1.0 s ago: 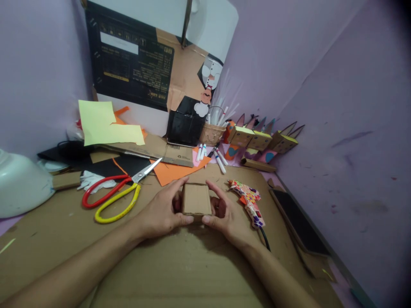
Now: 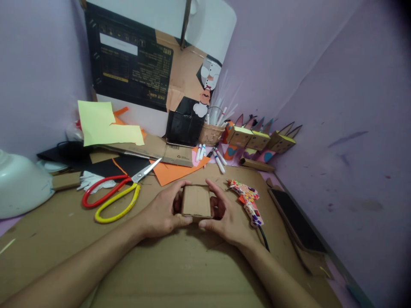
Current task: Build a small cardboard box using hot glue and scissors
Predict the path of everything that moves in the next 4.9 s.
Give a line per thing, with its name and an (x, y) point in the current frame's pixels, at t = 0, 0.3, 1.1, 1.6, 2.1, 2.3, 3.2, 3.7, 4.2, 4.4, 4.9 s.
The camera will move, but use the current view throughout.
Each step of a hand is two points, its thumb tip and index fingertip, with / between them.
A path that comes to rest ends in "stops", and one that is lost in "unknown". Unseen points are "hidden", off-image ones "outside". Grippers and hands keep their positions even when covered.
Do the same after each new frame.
right hand: (196, 223)/(204, 182) (198, 221)/(200, 206) (200, 218)/(205, 212) (200, 218)/(212, 177) (199, 218)/(212, 179) (200, 218)/(212, 178) (202, 219)/(213, 180) (201, 219)/(213, 179) (201, 219)/(211, 180) (200, 218)/(210, 180) (210, 238)/(213, 180)

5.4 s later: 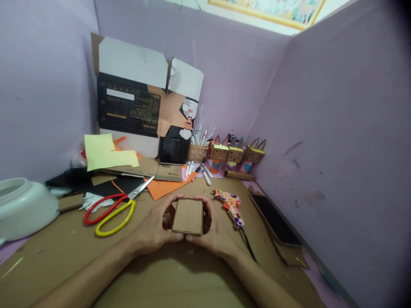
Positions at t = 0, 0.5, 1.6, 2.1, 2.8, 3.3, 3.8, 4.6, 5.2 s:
small brown cardboard box: (188, 217) (188, 218) (183, 211) (188, 206) (186, 221) (185, 219) (185, 218) (189, 217) (188, 213)
left hand: (186, 238)/(184, 198) (187, 238)/(186, 201) (186, 220)/(176, 187) (182, 222)/(177, 196) (182, 241)/(184, 214) (182, 235)/(183, 220) (185, 233)/(180, 198) (177, 229)/(184, 211) (176, 231)/(187, 210)
right hand: (185, 239)/(194, 201) (185, 241)/(194, 201) (194, 225)/(191, 195) (189, 225)/(197, 191) (186, 241)/(196, 224) (189, 233)/(194, 229) (189, 232)/(195, 204) (182, 241)/(193, 201) (191, 229)/(189, 206)

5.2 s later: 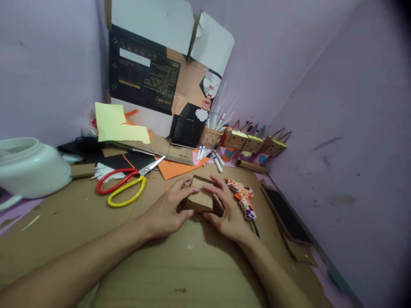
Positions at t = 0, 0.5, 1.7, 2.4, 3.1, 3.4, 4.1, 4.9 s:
left hand: (188, 212)/(200, 193) (189, 206)/(200, 193) (191, 208)/(200, 193) (192, 202)/(200, 194) (196, 205)/(192, 189) (199, 204)/(198, 174) (197, 190)/(191, 171) (194, 208)/(196, 177)
right hand: (203, 212)/(203, 190) (206, 209)/(206, 210) (209, 206)/(206, 212) (203, 207)/(213, 190) (203, 211)/(214, 189) (206, 203)/(213, 179) (211, 209)/(217, 185) (208, 223)/(222, 209)

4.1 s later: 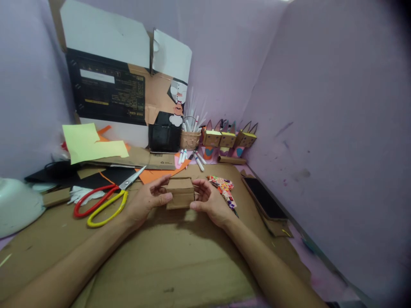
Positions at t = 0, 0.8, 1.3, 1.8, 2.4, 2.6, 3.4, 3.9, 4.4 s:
small brown cardboard box: (180, 193) (182, 199) (182, 200) (186, 200) (181, 197) (181, 199) (166, 188) stops
colorful patterned hot glue gun: (223, 188) (223, 188) (223, 188) (223, 188) (223, 188) (223, 188) (221, 187) (215, 182) (205, 200)
left hand: (174, 194)/(171, 176) (174, 211)/(172, 182) (180, 218)/(172, 184) (177, 193)/(181, 189) (180, 214)/(176, 180) (176, 219)/(174, 179) (149, 199)/(157, 173) stops
right hand: (189, 209)/(194, 185) (187, 222)/(200, 207) (185, 219)/(201, 208) (193, 190)/(195, 198) (185, 209)/(198, 201) (184, 217)/(198, 202) (217, 198)/(227, 197) (212, 199)/(207, 196) (201, 216)/(199, 206)

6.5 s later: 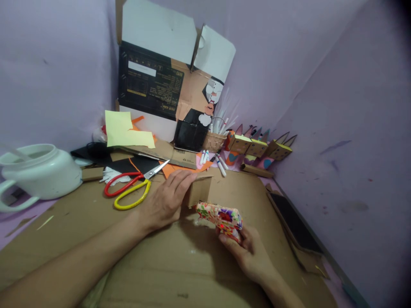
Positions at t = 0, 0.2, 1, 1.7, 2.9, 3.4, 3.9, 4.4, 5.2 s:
small brown cardboard box: (198, 192) (198, 192) (196, 188) (191, 184) (202, 205) (201, 214) stops
colorful patterned hot glue gun: (223, 218) (222, 218) (226, 215) (238, 204) (240, 196) (239, 201) stops
left hand: (178, 196)/(197, 176) (178, 196)/(197, 176) (178, 195)/(196, 173) (174, 193)/(185, 167) (194, 221)/(194, 187) (185, 225)/(191, 193) (195, 234)/(196, 194) (195, 223)/(199, 194) (198, 228)/(195, 196)
right hand: (216, 232)/(214, 227) (216, 233)/(214, 228) (220, 229)/(219, 225) (236, 215)/(234, 209) (237, 204)/(247, 217) (204, 242)/(216, 192) (209, 243)/(215, 197) (209, 233)/(214, 198) (201, 232)/(211, 196)

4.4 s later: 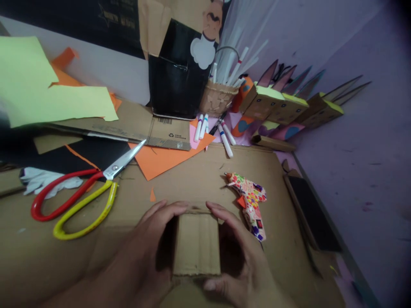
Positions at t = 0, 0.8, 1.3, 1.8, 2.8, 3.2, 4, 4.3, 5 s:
small brown cardboard box: (197, 246) (196, 240) (197, 246) (197, 248) (198, 249) (198, 251) (205, 228) (208, 236) (209, 237)
left hand: (186, 254)/(190, 212) (190, 262)/(184, 209) (182, 274)/(187, 245) (177, 271)/(181, 283) (179, 273)/(181, 282) (178, 274)/(180, 283) (161, 252)/(179, 192) (172, 269)/(194, 199) (201, 286)/(196, 199)
right hand: (208, 295)/(215, 213) (194, 275)/(210, 209) (192, 271)/(208, 209) (203, 269)/(208, 254) (205, 270)/(207, 263) (210, 276)/(208, 265) (197, 266)/(229, 195) (193, 276)/(228, 190) (200, 281)/(231, 196)

